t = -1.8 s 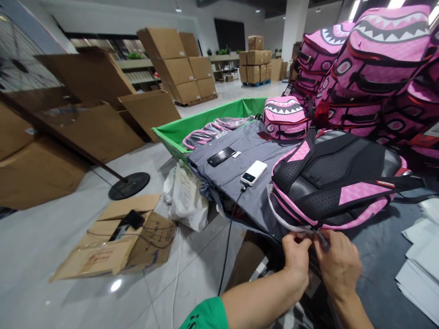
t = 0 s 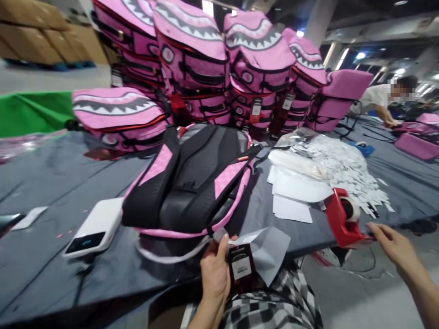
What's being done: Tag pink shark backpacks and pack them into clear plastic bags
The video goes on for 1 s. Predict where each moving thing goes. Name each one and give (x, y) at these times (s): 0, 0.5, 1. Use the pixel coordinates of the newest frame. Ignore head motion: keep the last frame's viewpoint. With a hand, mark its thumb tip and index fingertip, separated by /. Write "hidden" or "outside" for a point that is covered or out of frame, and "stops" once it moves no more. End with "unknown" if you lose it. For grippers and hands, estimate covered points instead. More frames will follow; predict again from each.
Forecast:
black hang tag with barcode: (241, 267) (244, 268) (235, 275)
strip of clear tape: hidden (377, 246) (224, 242)
right hand: (368, 223)/(368, 231) (379, 241)/(380, 252) (228, 246)/(234, 250)

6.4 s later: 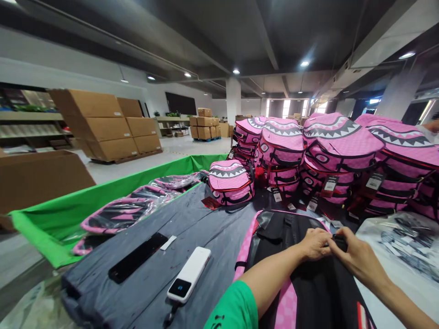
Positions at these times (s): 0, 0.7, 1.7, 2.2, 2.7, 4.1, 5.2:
pink shark backpack with black straps: (298, 274) (311, 301) (288, 264) (286, 273) (291, 312) (290, 275) (286, 269)
left hand: (330, 254)/(333, 250) (350, 252)/(354, 251) (265, 208)/(262, 215) (276, 218)/(272, 219) (277, 264)/(270, 248) (298, 267)/(289, 245) (285, 242)/(282, 235)
right hand: (330, 238)/(337, 238) (364, 243)/(366, 244) (294, 229)/(299, 219) (290, 231)/(291, 218) (292, 259)/(293, 251) (294, 229)/(292, 226) (264, 240)/(257, 230)

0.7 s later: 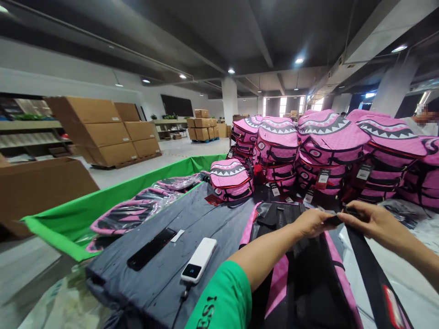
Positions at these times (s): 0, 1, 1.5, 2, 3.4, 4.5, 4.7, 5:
pink shark backpack with black straps: (302, 270) (285, 247) (283, 255) (288, 286) (288, 257) (284, 252) (289, 267) (285, 274)
left hand: (335, 230)/(338, 229) (263, 200)/(260, 206) (274, 209)/(270, 210) (275, 248)/(269, 236) (294, 248)/(286, 232) (282, 229)/(280, 224) (276, 224)/(274, 213) (291, 271)/(291, 271)
right hand: (340, 217)/(345, 220) (290, 218)/(294, 209) (286, 219)/(288, 208) (289, 243)/(290, 237) (291, 218)/(289, 216) (263, 229)/(257, 221) (280, 261)/(274, 246) (275, 253)/(272, 240)

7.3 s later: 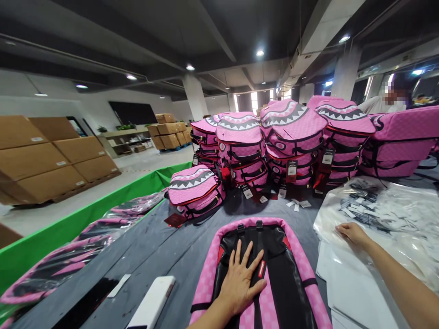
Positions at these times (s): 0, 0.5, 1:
right hand: (332, 226)/(338, 234) (343, 215)/(345, 220) unknown

